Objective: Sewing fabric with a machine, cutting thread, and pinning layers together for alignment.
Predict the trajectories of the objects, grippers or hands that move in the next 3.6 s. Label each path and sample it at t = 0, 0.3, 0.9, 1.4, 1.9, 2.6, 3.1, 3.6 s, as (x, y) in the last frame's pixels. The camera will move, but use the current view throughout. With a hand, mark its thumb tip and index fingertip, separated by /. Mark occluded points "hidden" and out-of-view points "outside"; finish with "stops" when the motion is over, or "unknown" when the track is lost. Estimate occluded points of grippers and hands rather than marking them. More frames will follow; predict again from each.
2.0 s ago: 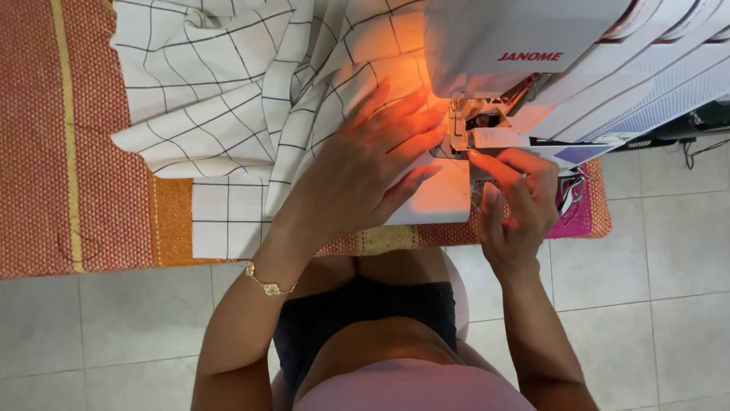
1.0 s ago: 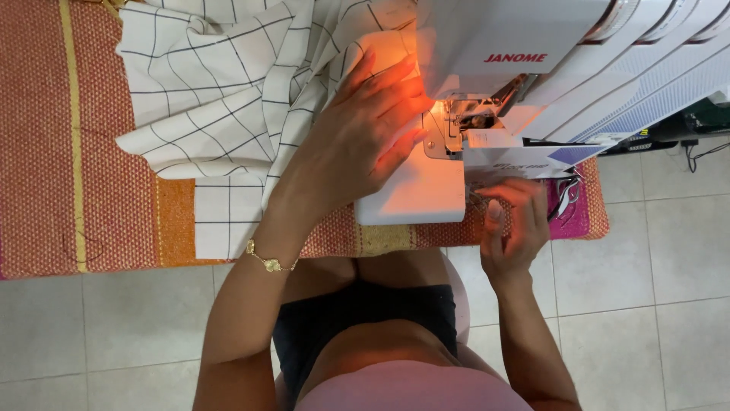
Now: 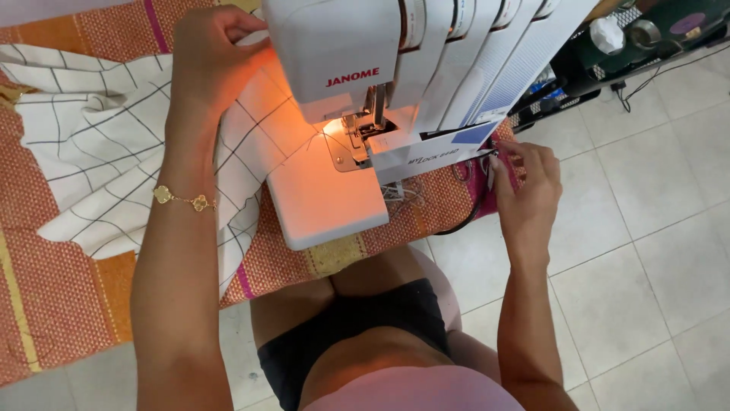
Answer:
white checked fabric panel with straps: (160, 154) (158, 153) (151, 150) (149, 152) (146, 149) (143, 147) (131, 143) (141, 157)
silver scissors: (488, 164) (488, 164) (489, 148) (526, 157) (531, 164) (442, 251) (395, 240) (345, 183)
left hand: (286, 41)/(278, 31) (274, 28)/(270, 26) (269, 31)/(271, 25) (283, 22)/(277, 21) (280, 21)/(276, 24) outside outside outside
right hand: (497, 159)/(501, 146) (467, 166)/(482, 144) (484, 157)/(492, 137) (510, 153)/(508, 139) (510, 161)/(507, 163) (428, 285)/(415, 266) (384, 258)/(371, 252) (358, 151)/(337, 211)

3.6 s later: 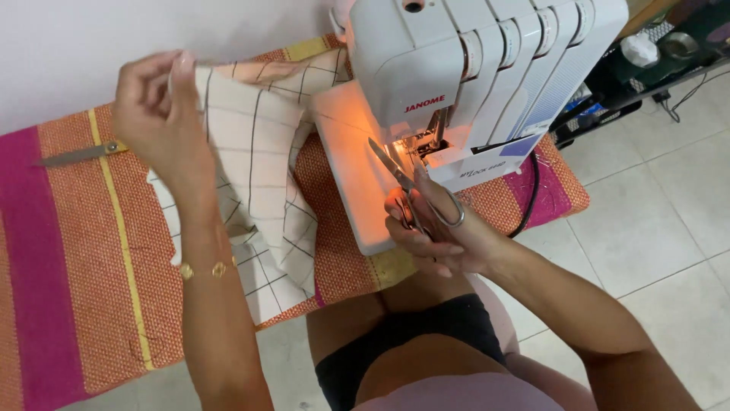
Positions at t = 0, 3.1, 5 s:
white checked fabric panel with straps: (245, 183) (167, 239) outside
silver scissors: (411, 191) hidden (532, 264)
left hand: (185, 56)/(180, 57) (39, 347)/(30, 327) unknown
right hand: (418, 165)/(400, 217) (330, 192)/(312, 152) (235, 29)/(236, 30)

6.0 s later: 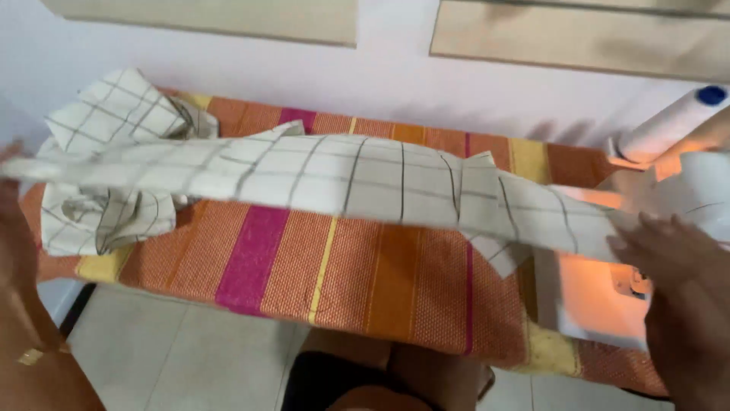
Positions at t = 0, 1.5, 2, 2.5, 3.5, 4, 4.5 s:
white checked fabric panel with straps: (354, 180) (321, 218) (314, 217) (326, 223) (370, 225) (378, 223) (378, 216)
left hand: (22, 185)/(43, 181) (209, 293)/(217, 290) (273, 305)/(284, 306) (290, 304)/(302, 309) (414, 314)/(428, 335) (431, 302)/(444, 295) (484, 182)/(485, 189)
right hand: (653, 239)/(627, 234) (198, 275)/(198, 275) (286, 279)/(286, 272) (287, 283)/(284, 277) (641, 364)/(638, 368) (616, 351)/(615, 351) (542, 336)/(536, 323)

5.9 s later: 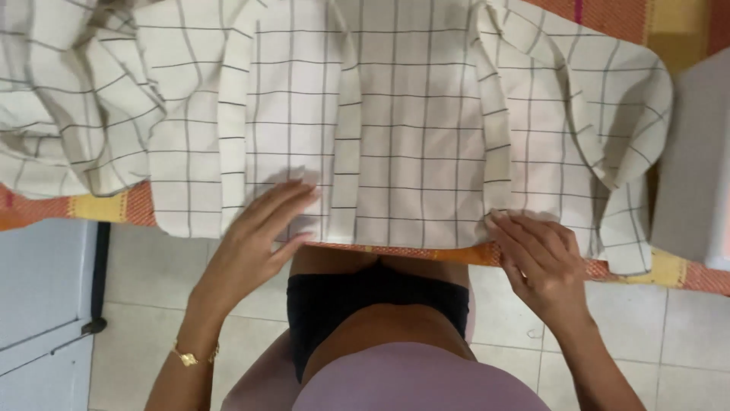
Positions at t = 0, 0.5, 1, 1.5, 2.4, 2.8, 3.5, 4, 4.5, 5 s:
white checked fabric panel with straps: (411, 131) (370, 148) (345, 156) (344, 168) (373, 147) (347, 141) (315, 126) (311, 130) (305, 131) (320, 133)
left hand: (318, 235)/(323, 191) (210, 241)/(235, 221) (178, 235)/(177, 224) (173, 245)/(175, 236) (171, 238)/(166, 236) (171, 222)/(160, 226) (172, 213)/(157, 220) (255, 245)/(249, 227) (247, 240)/(248, 223) (251, 240)/(250, 227)
right hand: (505, 242)/(491, 227) (517, 237)/(497, 231) (574, 238)/(541, 216) (556, 248)/(534, 224) (236, 234)/(239, 230) (239, 222)/(242, 221) (237, 213)/(243, 213) (235, 211)/(238, 207) (224, 200)/(235, 150) (231, 206)/(224, 156)

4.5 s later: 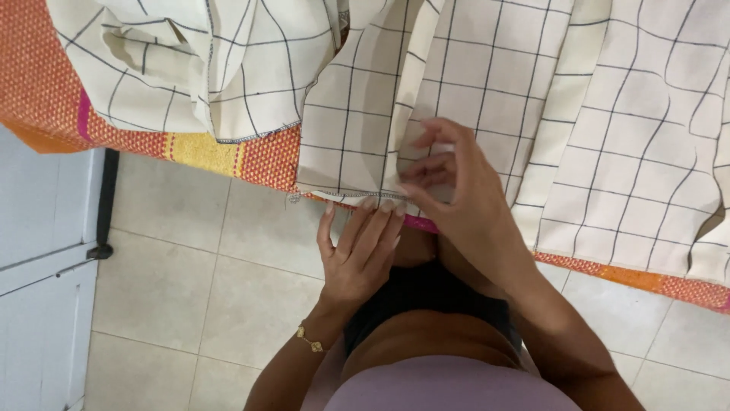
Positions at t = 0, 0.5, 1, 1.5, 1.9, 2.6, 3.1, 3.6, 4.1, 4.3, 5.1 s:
left hand: (395, 229)/(403, 210) (391, 226)/(399, 213) (393, 228)/(399, 212) (381, 226)/(399, 213) (388, 226)/(380, 216) (381, 214)/(373, 213) (378, 217)/(381, 218) (317, 198)/(316, 186) (335, 188)/(311, 195) (331, 184)/(307, 195) (370, 215)/(371, 212)
right hand: (401, 184)/(428, 121) (392, 189)/(400, 123) (396, 204)/(406, 122) (408, 214)/(418, 143) (418, 219)/(413, 174) (431, 221)/(431, 197) (429, 207)/(418, 215) (435, 204)/(418, 217) (435, 206)/(419, 219) (432, 204)/(420, 218) (431, 201)/(419, 215)

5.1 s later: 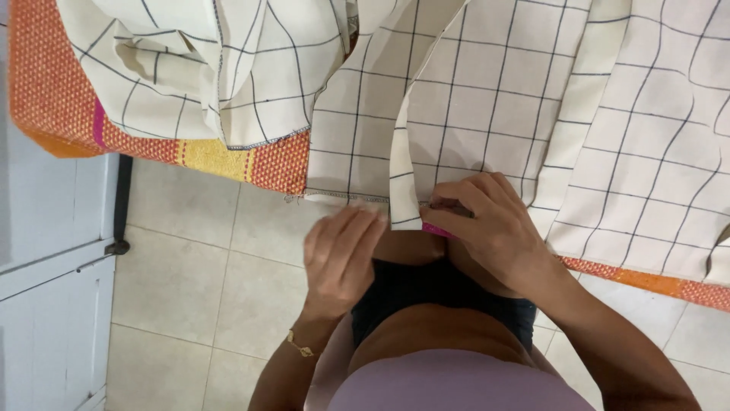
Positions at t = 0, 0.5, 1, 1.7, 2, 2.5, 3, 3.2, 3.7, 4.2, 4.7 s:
white checked fabric panel with straps: (587, 131) (593, 137) (594, 138) (588, 134) (591, 138) (580, 136) (586, 143) stops
left hand: (378, 219)/(379, 216) (380, 224)/(393, 214) (381, 226)/(386, 215) (378, 222)/(409, 208) (380, 221)/(409, 209) (365, 229)/(383, 216) (346, 194)/(318, 189) (335, 190)/(318, 198) (400, 241)/(401, 222) (424, 243)/(426, 213) (422, 230)/(423, 214)
right hand: (439, 205)/(426, 218) (457, 223)/(458, 202) (411, 214)/(420, 188) (408, 175)/(411, 159) (430, 138)/(441, 124) (413, 237)/(396, 218) (413, 232)/(395, 221) (412, 231)/(398, 221) (416, 239)/(412, 218) (483, 214)/(484, 209) (521, 241)/(523, 233)

